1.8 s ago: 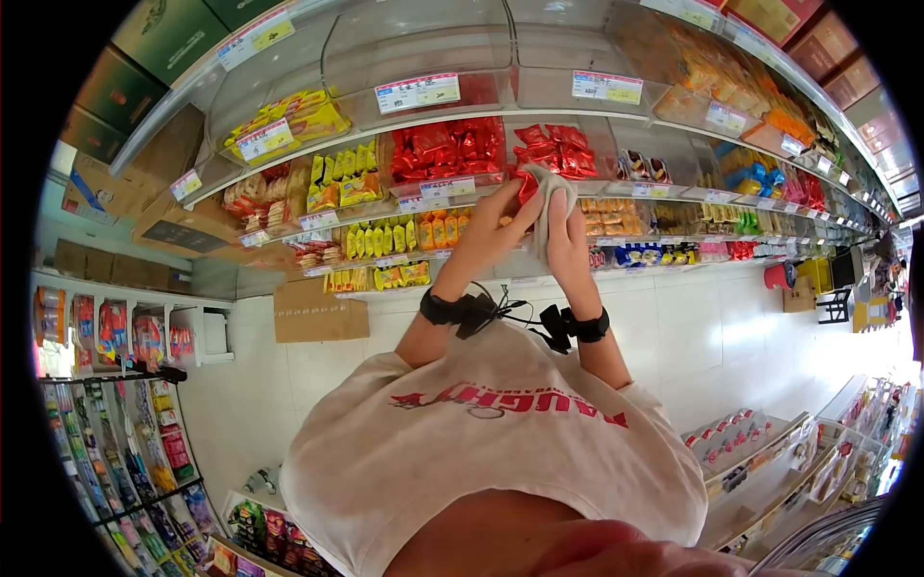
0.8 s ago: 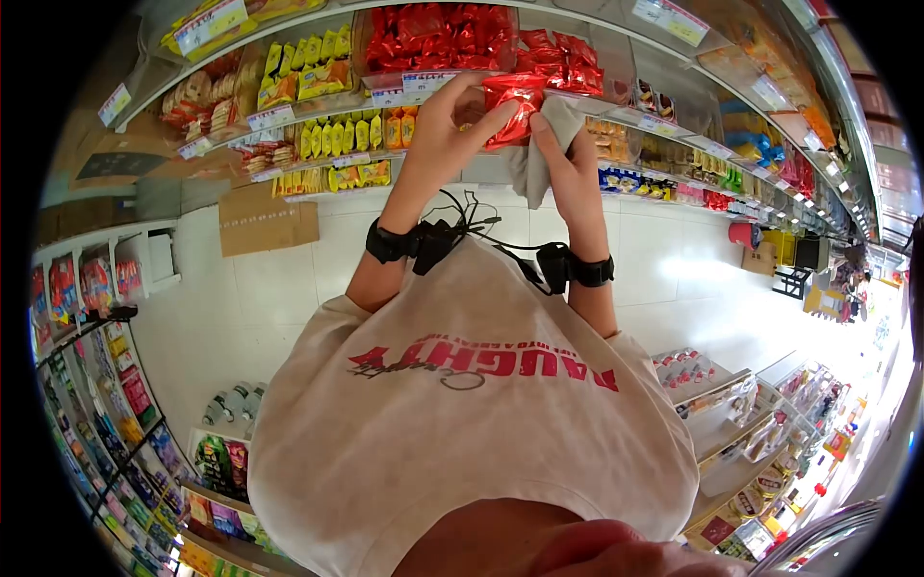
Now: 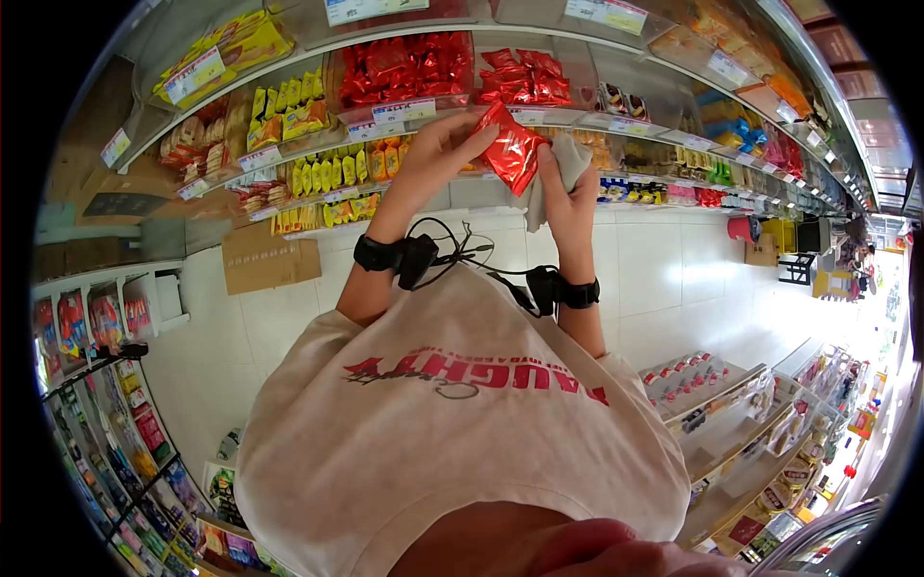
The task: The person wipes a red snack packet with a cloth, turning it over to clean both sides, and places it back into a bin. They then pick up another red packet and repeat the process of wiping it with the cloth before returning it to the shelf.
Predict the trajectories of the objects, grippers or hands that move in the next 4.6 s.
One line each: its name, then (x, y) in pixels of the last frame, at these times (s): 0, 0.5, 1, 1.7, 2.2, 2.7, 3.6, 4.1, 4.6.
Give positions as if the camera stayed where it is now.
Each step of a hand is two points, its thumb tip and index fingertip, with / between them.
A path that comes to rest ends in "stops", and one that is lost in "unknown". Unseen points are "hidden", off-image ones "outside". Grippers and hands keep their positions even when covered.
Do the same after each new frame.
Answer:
grey cloth: (562, 166) (578, 189) (644, 183) (584, 165) (579, 164) (575, 175) (542, 159) (506, 147) (421, 159)
red snack packet: (511, 147) (555, 152) (594, 175) (578, 153) (534, 133) (553, 150) (497, 172) (441, 159) (366, 186)
left hand: (496, 133)/(500, 126) (543, 148)/(532, 118) (562, 175)/(551, 152) (553, 162)/(534, 147) (517, 129)/(506, 116) (527, 144)/(525, 131) (480, 145)/(483, 148) (463, 166)/(459, 153) (408, 199)/(404, 180)
right hand: (543, 149)/(539, 151) (566, 176)/(566, 168) (627, 174)/(620, 157) (609, 157)/(577, 134) (584, 161)/(575, 149) (581, 155)/(570, 135) (527, 147)/(520, 131) (489, 141)/(485, 132) (399, 161)/(413, 144)

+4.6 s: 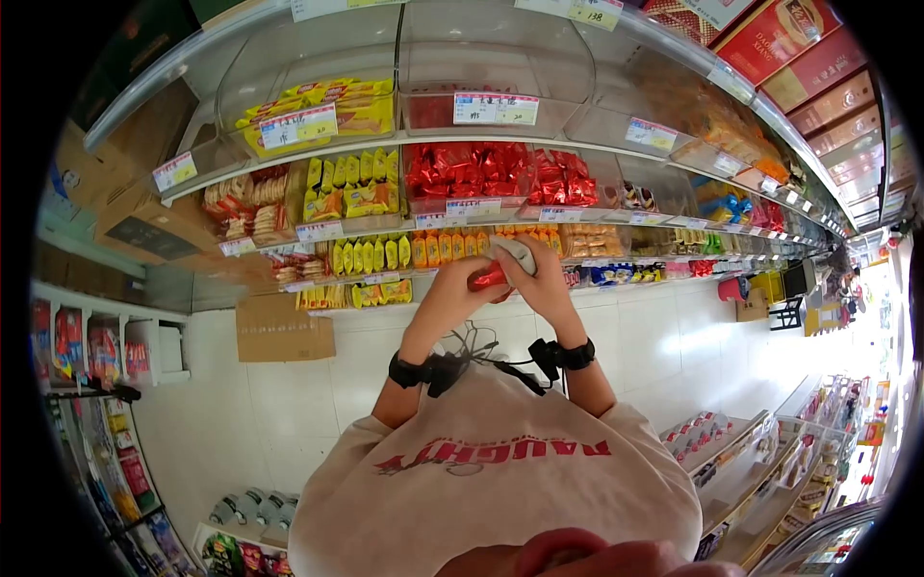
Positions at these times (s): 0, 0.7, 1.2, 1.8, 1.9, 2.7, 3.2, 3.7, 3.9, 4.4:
grey cloth: (515, 255) (555, 251) (606, 220) (601, 183) (594, 173) (578, 178) (547, 192) (512, 222) (502, 201) (488, 201)
red snack packet: (488, 277) (538, 230) (595, 199) (589, 167) (589, 167) hidden hidden hidden hidden hidden
red snack packet: hidden hidden hidden hidden hidden (516, 168) (505, 193) (468, 217) (441, 223) (417, 220)
left hand: (506, 289)/(498, 272) (539, 246)/(533, 239) (580, 209)/(571, 199) (590, 183)/(581, 180) (573, 173)/(569, 176) (511, 154)/(501, 178) (520, 194)/(512, 182) (472, 229)/(456, 207) (457, 235)/(441, 209) (432, 235)/(412, 211)
right hand: (499, 256)/(506, 242) (550, 234)/(547, 227) (597, 212)/(597, 213) (595, 186)/(594, 168) (590, 179)/(586, 162) (581, 172)/(565, 160) (534, 183)/(531, 172) (502, 210)/(507, 201) (503, 213)/(502, 191) (483, 213)/(484, 194)

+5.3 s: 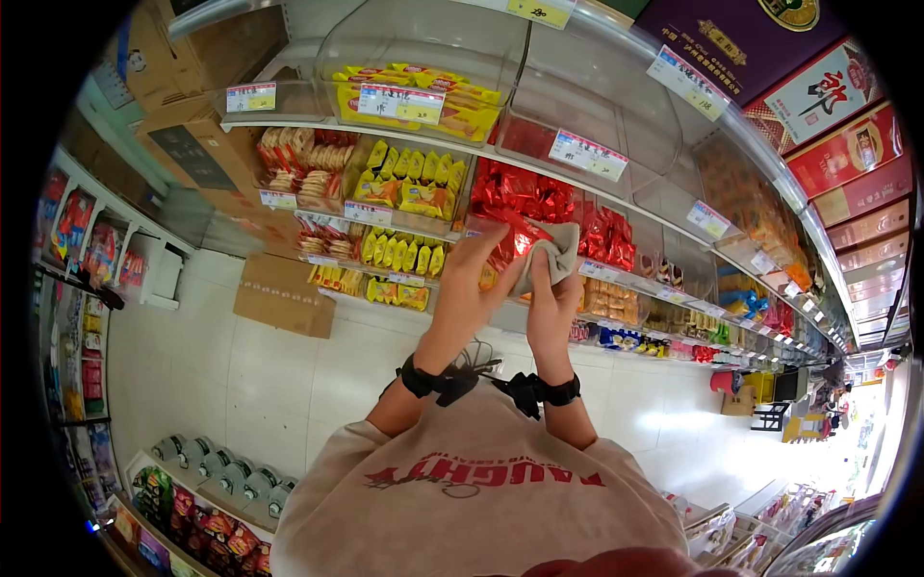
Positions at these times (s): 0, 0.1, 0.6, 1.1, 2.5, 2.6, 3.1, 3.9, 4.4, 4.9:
grey cloth: (554, 254) (552, 252) (541, 253) (568, 267) (678, 344) (687, 346) (664, 341) (603, 314) (545, 297) (618, 282)
red snack packet: (518, 242) (517, 239) (511, 282) (513, 276) (665, 331) (671, 337) (647, 338) (595, 275) (535, 251) (560, 263)
left hand: (512, 260)/(504, 226) (516, 265)/(510, 229) (514, 281)/(520, 268) (509, 269)/(503, 259) (660, 338)/(661, 322) (665, 344)/(667, 330) (652, 330)/(644, 330) (596, 283)/(590, 275) (530, 256)/(528, 250) (557, 263)/(557, 253)
right hand: (536, 257)/(537, 242) (538, 263)/(534, 247) (541, 256)/(529, 251) (585, 269)/(573, 256) (686, 340)/(673, 330) (689, 344)/(685, 334) (664, 336)/(656, 331) (622, 293)/(603, 284) (549, 273)/(540, 269) (623, 279)/(619, 271)

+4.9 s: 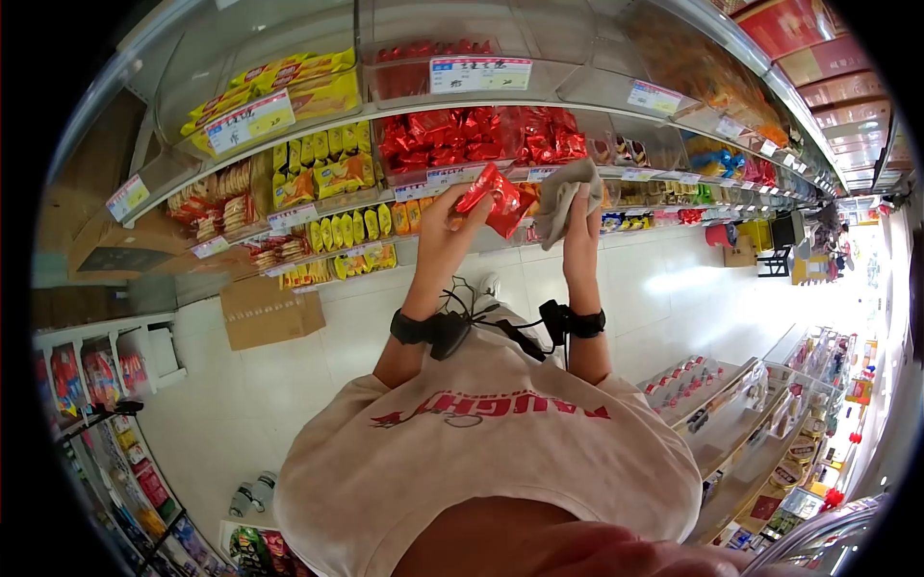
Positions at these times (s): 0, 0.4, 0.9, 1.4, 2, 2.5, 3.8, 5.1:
grey cloth: (567, 195) (581, 177) (620, 167) (603, 156) (604, 150) (550, 141) (480, 156) (584, 182)
red snack packet: (494, 199) (547, 162) (598, 157) (586, 147) (591, 143) hidden hidden hidden
red snack packet: hidden hidden hidden hidden hidden hidden (443, 164) (551, 184)
left hand: (489, 201)/(487, 188) (555, 175)/(546, 158) (603, 171)/(594, 150) (586, 160)/(581, 148) (570, 150)/(560, 145) (490, 133)/(487, 126) (441, 161)/(429, 151) (560, 179)/(543, 154)
right hand: (572, 191)/(566, 180) (577, 171)/(577, 152) (620, 165)/(617, 152) (604, 157)/(601, 144) (604, 151)/(600, 141) (556, 142)/(542, 151) (494, 147)/(479, 143) (579, 175)/(571, 160)

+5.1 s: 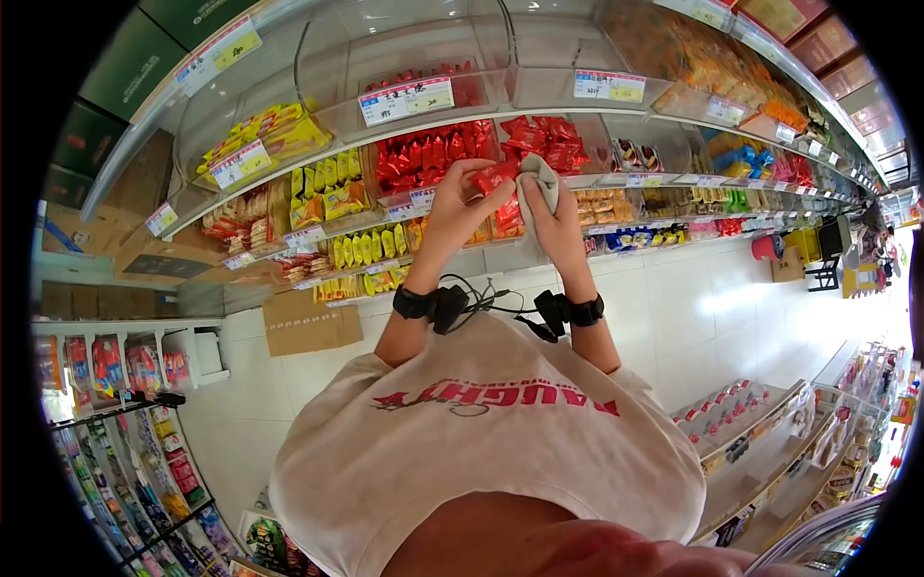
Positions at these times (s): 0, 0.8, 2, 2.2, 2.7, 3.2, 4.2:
grey cloth: (539, 188) (566, 184) (556, 187) (559, 191) (548, 201) (541, 194) (533, 217)
red snack packet: (501, 193) (527, 192) (523, 195) (524, 200) (520, 187) (518, 167) (507, 187)
left hand: (505, 187)/(492, 165) (531, 199)/(513, 164) (514, 182)/(516, 176) (520, 187)/(519, 180) (508, 177)/(496, 166) (517, 179)/(511, 168) (505, 176)/(509, 176)
right hand: (528, 181)/(526, 167) (563, 179)/(548, 175) (552, 183)/(538, 188) (550, 183)/(541, 179) (539, 189)/(530, 189) (531, 209)/(537, 178) (523, 200)/(524, 179)

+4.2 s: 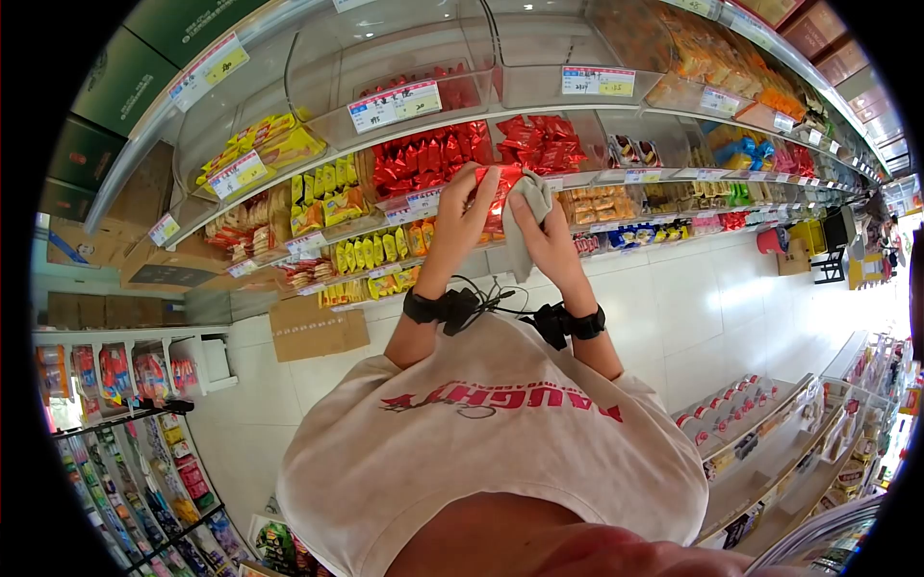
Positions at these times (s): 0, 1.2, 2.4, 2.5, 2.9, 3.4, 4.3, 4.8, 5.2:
grey cloth: (525, 216) (568, 193) (577, 198) (584, 187) (535, 203) (609, 214) (532, 216) (531, 221) (571, 196)
red snack packet: (498, 188) (528, 186) (528, 195) (523, 191) (511, 209) (550, 203) (514, 176) (506, 185) (543, 159)
left hand: (495, 177)/(500, 177) (521, 203)/(515, 181) (510, 190)/(512, 186) (508, 191)/(508, 186) (512, 202)/(513, 195) (532, 192)/(527, 190) (506, 194)/(506, 178) (498, 205)/(503, 194) (545, 181)/(544, 172)
right hand: (515, 200)/(516, 179) (556, 185)/(554, 174) (573, 187)/(567, 178) (587, 178)/(581, 169) (521, 201)/(528, 187) (626, 185)/(603, 185) (533, 192)/(527, 186) (513, 200)/(520, 201) (561, 173)/(557, 172)

